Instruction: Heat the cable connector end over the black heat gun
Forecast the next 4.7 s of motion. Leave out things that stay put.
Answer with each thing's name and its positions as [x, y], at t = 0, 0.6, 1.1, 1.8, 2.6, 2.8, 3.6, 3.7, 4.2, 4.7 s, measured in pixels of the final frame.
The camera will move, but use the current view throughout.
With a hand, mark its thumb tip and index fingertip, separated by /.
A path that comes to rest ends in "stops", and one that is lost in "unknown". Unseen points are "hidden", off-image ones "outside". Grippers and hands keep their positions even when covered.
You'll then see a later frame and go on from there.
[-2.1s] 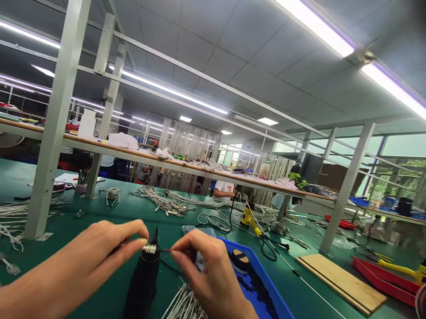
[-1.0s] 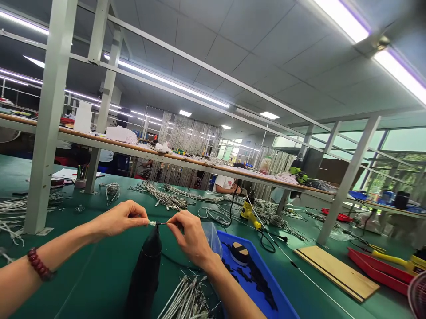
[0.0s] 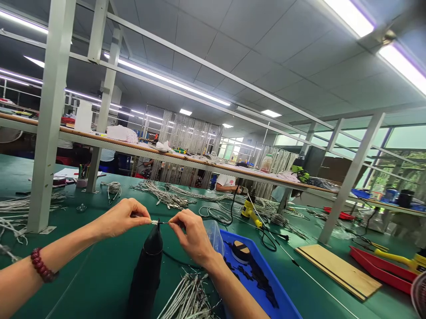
left hand: [155, 220]/[148, 229] [155, 221]/[147, 230] [155, 221]/[147, 230] [153, 220]/[136, 230] [154, 224]/[137, 230] [155, 220]/[142, 231] [153, 224]/[144, 234] stops

